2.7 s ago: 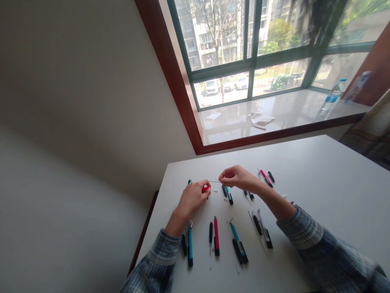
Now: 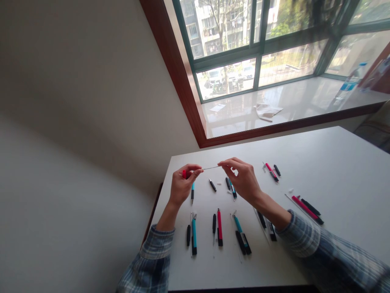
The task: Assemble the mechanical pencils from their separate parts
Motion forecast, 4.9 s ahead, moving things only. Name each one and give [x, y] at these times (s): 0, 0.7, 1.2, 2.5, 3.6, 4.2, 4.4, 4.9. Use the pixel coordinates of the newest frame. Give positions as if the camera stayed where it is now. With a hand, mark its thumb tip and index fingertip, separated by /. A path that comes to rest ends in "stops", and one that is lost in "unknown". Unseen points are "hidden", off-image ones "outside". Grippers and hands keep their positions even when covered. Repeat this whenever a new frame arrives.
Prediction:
red pencil barrel: [184, 173] [187, 175] [190, 176] [176, 173] [178, 174] stops
thin white refill tube: [211, 168] [211, 173] [208, 173] [196, 169] [199, 171] stops
left hand: [203, 170]/[202, 168] [206, 173]/[197, 155] [212, 174]/[210, 171] [194, 167]/[193, 165] [198, 169]/[196, 167] [198, 170]/[196, 168] [198, 169]/[196, 168] [201, 171]/[200, 168]
right hand: [224, 165]/[217, 166] [219, 176]/[213, 174] [213, 179]/[212, 179] [214, 176]/[214, 176] [212, 178]/[212, 175] [214, 174]/[213, 178] [214, 175]/[213, 181] [209, 184]/[205, 185]

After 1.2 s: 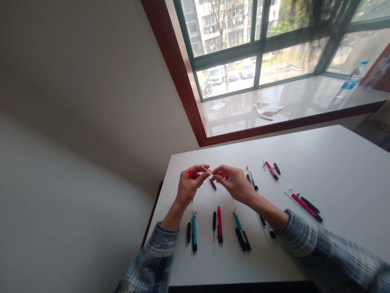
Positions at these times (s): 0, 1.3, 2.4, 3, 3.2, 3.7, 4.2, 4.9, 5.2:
red pencil barrel: [190, 173] [176, 171] [178, 172] [178, 171] [179, 171] [180, 171] [184, 172] [215, 178] [217, 179]
thin white refill tube: [208, 171] [196, 167] [199, 168] [200, 168] [199, 168] [200, 170] [203, 171] [227, 154] [225, 157]
left hand: [212, 172]/[210, 169] [194, 165]/[193, 162] [198, 167]/[196, 165] [198, 167]/[196, 166] [198, 167]/[196, 166] [201, 169]/[199, 166] [205, 169]/[204, 167] [223, 184]/[223, 183] [219, 180]/[221, 187]
right hand: [213, 177]/[212, 177] [214, 173]/[214, 174] [212, 176]/[212, 173] [214, 172]/[213, 175] [214, 173]/[213, 179] [209, 181]/[205, 182] [210, 183]/[208, 184] [218, 168]/[220, 167] [217, 170]/[217, 171]

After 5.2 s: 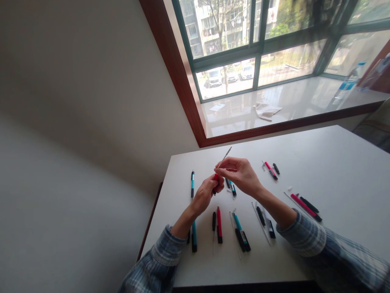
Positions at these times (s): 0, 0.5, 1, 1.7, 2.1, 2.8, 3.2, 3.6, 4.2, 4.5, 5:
red pencil barrel: [216, 179] [214, 180] [215, 179] [201, 175] [200, 176] [211, 182] [211, 181] [206, 177] [204, 173] [209, 175] [227, 168]
thin white refill tube: [225, 157] [222, 161] [223, 160] [214, 168] [214, 170] [221, 162] [216, 167] [203, 164] [196, 164] [205, 164] [223, 153]
left hand: [219, 180]/[220, 187] [216, 179]/[217, 185] [216, 180]/[217, 187] [217, 176]/[216, 174] [217, 175]/[215, 175] [229, 188]/[224, 183] [228, 187]/[222, 184] [221, 181]/[220, 178] [207, 169]/[216, 163] [213, 174]/[220, 162] [213, 182]/[208, 173]
right hand: [216, 170]/[217, 171] [215, 173]/[214, 174] [216, 173]/[214, 175] [213, 182]/[215, 185] [216, 170]/[215, 170] [220, 164]/[220, 164] [214, 172]/[213, 172] [213, 175]/[209, 172] [208, 184]/[208, 177] [209, 180]/[207, 178] [227, 171]/[224, 171]

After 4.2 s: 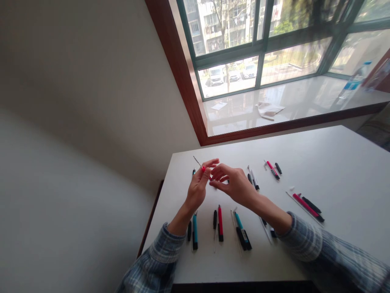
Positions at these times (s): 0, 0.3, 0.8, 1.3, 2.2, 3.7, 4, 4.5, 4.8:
red pencil barrel: [205, 172] [211, 174] [228, 167] [224, 174] [223, 178] [223, 181] stops
thin white refill tube: [198, 162] [207, 162] [225, 151] [219, 161] [209, 167] [206, 172] [206, 171] [205, 172] [208, 172]
black pencil grip with metal tip: [215, 185] [215, 185] [215, 185] [221, 184] [194, 160] [196, 164] [195, 164] [195, 162] [201, 165]
left hand: [209, 168]/[218, 162] [214, 172]/[222, 161] [214, 181]/[210, 171] [215, 182]/[214, 184] [193, 164]/[190, 160] [193, 163]/[190, 161] [192, 163]/[192, 160] [192, 162]/[192, 159] [197, 165]/[197, 160]
right hand: [210, 183]/[209, 176] [210, 179]/[209, 177] [228, 170]/[225, 169] [225, 178]/[222, 177] [222, 180]/[217, 177] [222, 182]/[216, 180] stops

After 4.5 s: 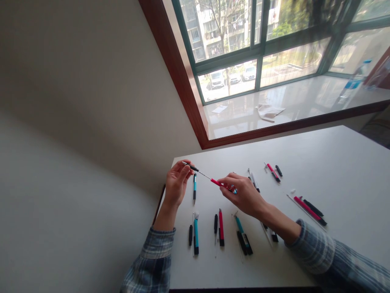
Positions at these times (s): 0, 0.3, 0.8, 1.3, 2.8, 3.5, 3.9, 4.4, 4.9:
black pencil grip with metal tip: [193, 168] [199, 171] [206, 173] stops
left hand: [191, 167]/[192, 164] [196, 169]/[197, 165] [206, 174]/[206, 169] [207, 173]/[207, 168] [209, 177]/[209, 172] stops
right hand: [221, 188]/[215, 185] [221, 187]/[215, 185] [221, 186]/[214, 183] [217, 188]/[219, 187] [222, 178]/[218, 189] [218, 186]/[221, 186] [218, 185]/[219, 186] [219, 182]/[220, 192] [221, 179]/[218, 192]

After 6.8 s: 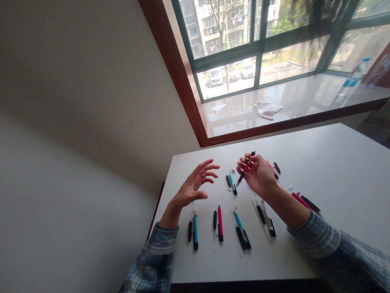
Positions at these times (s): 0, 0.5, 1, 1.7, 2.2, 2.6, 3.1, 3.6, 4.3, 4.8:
red pencil barrel: [248, 164] [250, 171] [228, 182] [215, 171] [203, 176] [198, 178] [193, 181] [191, 180] [197, 179] hidden
black pencil grip with metal tip: [241, 178] [245, 193] [227, 199] [210, 188] [204, 193] [199, 195] [196, 195] [195, 193] hidden hidden
teal pencil barrel: [233, 185] [233, 185] [233, 185] [233, 185] [233, 185] [233, 185] [233, 185] [233, 185] [233, 180] [230, 174]
left hand: [208, 197]/[214, 162] [213, 180]/[218, 171] [229, 192]/[229, 173] [215, 182]/[216, 165] [207, 181]/[210, 177] [201, 183]/[202, 183] [197, 182]/[199, 184] [195, 178]/[192, 171] [204, 177]/[205, 170] [215, 166]/[217, 167]
right hand: [248, 156]/[249, 158] [250, 151]/[256, 168] [229, 168]/[217, 174] [233, 163]/[223, 161] [224, 172]/[216, 178] [224, 171]/[216, 180] [228, 173]/[226, 175] [233, 180]/[231, 177] [233, 184]/[231, 178] [231, 177]/[230, 172]

